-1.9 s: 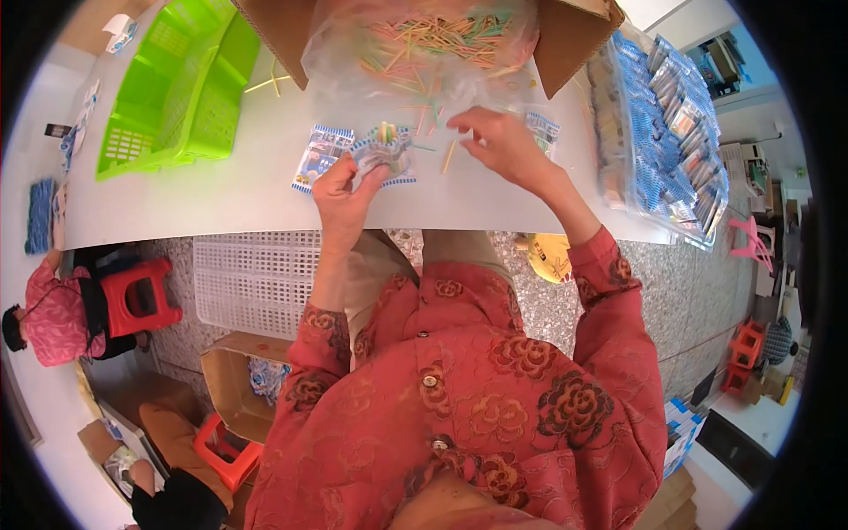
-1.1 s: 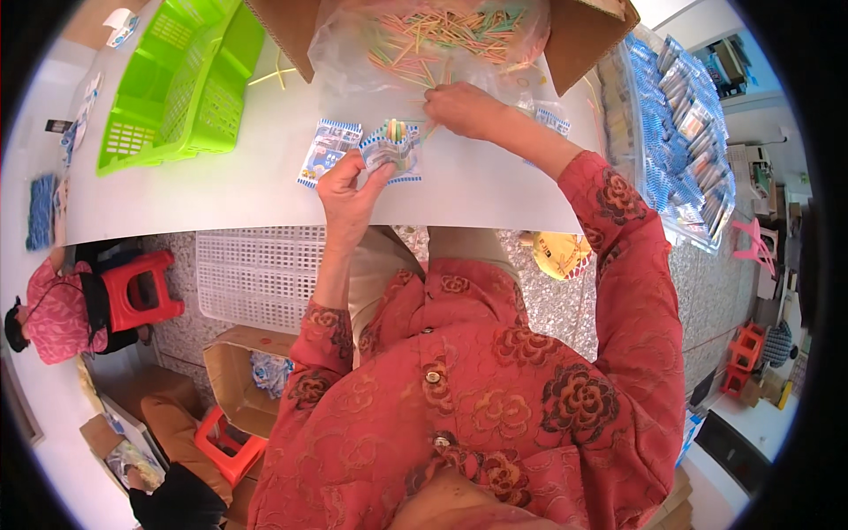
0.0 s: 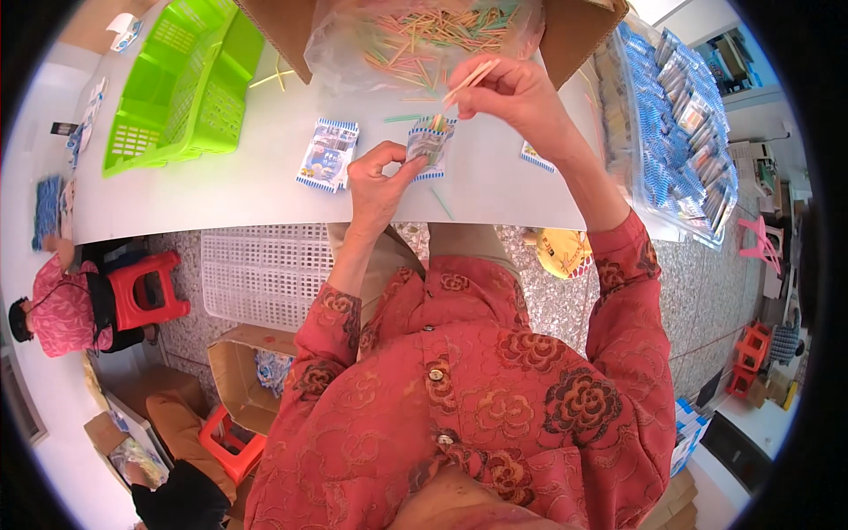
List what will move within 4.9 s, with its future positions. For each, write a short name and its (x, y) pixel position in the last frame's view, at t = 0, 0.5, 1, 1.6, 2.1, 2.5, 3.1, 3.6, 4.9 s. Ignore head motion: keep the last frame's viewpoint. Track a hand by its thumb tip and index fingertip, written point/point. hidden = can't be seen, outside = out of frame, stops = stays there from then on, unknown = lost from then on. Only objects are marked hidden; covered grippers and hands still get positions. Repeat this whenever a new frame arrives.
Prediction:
blue and white striped pouch: (428, 146) (426, 147) (422, 142) (426, 146) (456, 166) (522, 154) (533, 143) stops
blue and white striped pouch: (327, 154) (327, 154) (327, 154) (327, 154) (327, 154) (327, 154) (327, 154) (342, 154) (400, 170)
few thin pastel sticks: (470, 81) (437, 127) hidden hidden hidden hidden hidden hidden hidden
left hand: (419, 161)/(411, 162) (423, 163)/(416, 161) (414, 152)/(417, 145) (416, 155)/(415, 148) (443, 174)/(438, 167) (425, 175)/(419, 158) (339, 164)/(302, 147) (333, 157)/(323, 152) (404, 185)/(388, 189)
right hand: (461, 93)/(453, 89) (438, 129)/(421, 113) (449, 118)/(434, 109) (452, 134)/(447, 135) (457, 169)/(447, 156) (523, 158)/(519, 147) (515, 153)/(518, 126) (420, 156)/(416, 134) (432, 168)/(422, 149)

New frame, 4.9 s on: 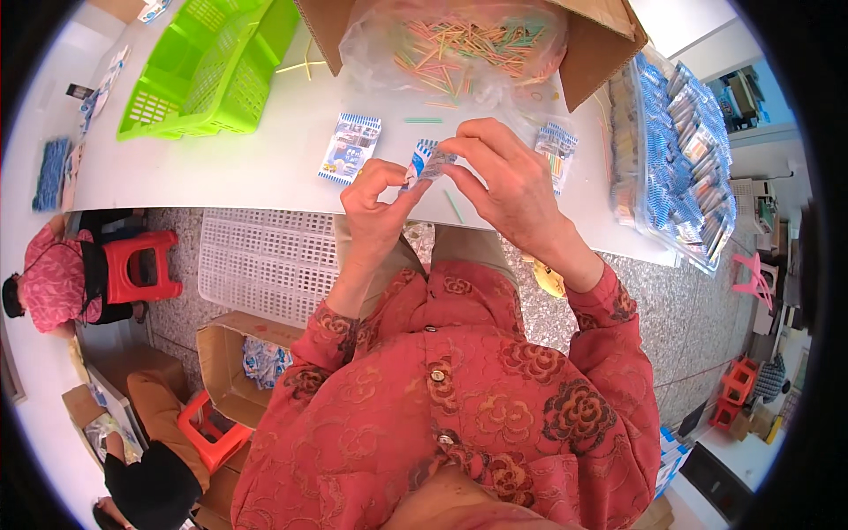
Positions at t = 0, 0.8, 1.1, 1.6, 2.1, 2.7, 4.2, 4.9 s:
blue and white striped pouch: (424, 166) (440, 186) (432, 177) (431, 165) (424, 172) (436, 178) (432, 170) (449, 173)
left hand: (422, 183)/(406, 184) (439, 199)/(429, 191) (430, 191)/(429, 179) (432, 178)/(426, 175) (424, 187)/(421, 182) (432, 195)/(429, 189) (430, 181)/(426, 176) (439, 187)/(434, 180)
right hand: (454, 168)/(448, 147) (453, 197)/(457, 187) (448, 189)/(450, 178) (496, 54)/(491, 45) (503, 9)/outside (479, 30)/(483, 17) (469, 130)/(471, 127) (466, 146)/(465, 144)

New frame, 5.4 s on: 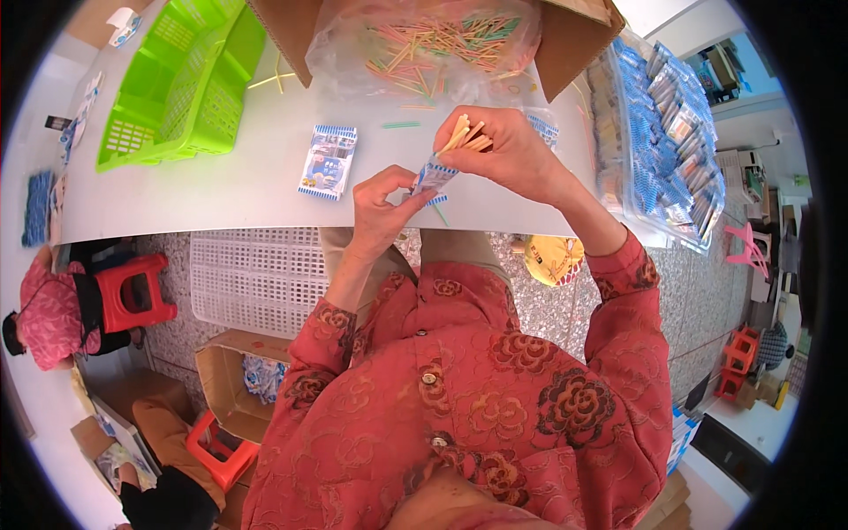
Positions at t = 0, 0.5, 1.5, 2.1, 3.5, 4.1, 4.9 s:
blue and white striped pouch: (432, 180) (438, 164) (420, 156) (392, 152) (419, 182) (454, 174) (529, 170)
bunch of orange and yellow sticks: (462, 136) (455, 130) (424, 165) (391, 162) hidden (440, 187) (529, 170)
left hand: (427, 194)/(420, 188) (428, 182)/(421, 177) (412, 165)/(417, 159) (397, 173)/(394, 166) (414, 192)/(410, 187) (437, 197)/(438, 183) (335, 176)/(298, 159)
right hand: (445, 158)/(444, 153) (445, 147)/(444, 138) (437, 146)/(429, 141) (440, 172)/(435, 154) (439, 160)/(426, 146) (453, 178)/(444, 146) (545, 157)/(554, 136)

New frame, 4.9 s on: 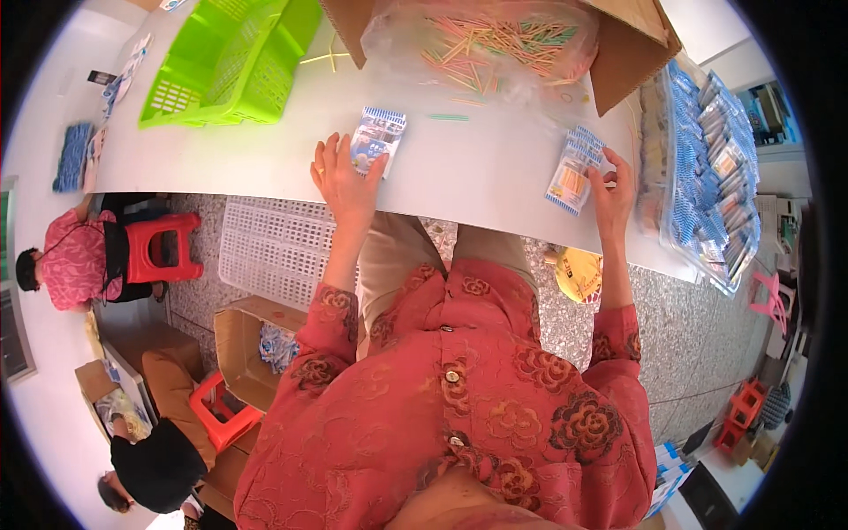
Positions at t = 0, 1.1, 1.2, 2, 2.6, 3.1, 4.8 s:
blue and white striped pouch: (375, 140) (394, 138) (406, 144) (456, 170) (457, 174) (452, 167) (454, 185)
left hand: (380, 159)/(345, 137) (375, 147)/(381, 146) (382, 150)/(388, 149) (445, 190)/(439, 190) (448, 193)/(435, 193) (446, 189)/(432, 189) (443, 198)/(439, 194)
right hand: (591, 171)/(602, 151) (478, 152)/(474, 129) (473, 147)/(468, 126) (455, 164)/(456, 153) (463, 171)/(457, 153) (479, 181)/(471, 155) outside

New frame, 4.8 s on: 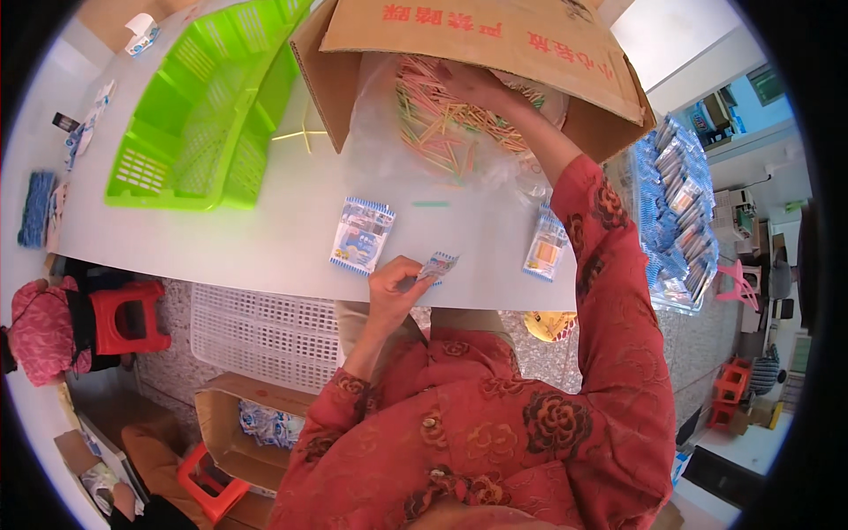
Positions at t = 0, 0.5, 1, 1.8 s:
right hand: (437, 63)/(431, 49) (458, 90)/(459, 81) (453, 84)/(448, 78) (475, 88)/(477, 75)

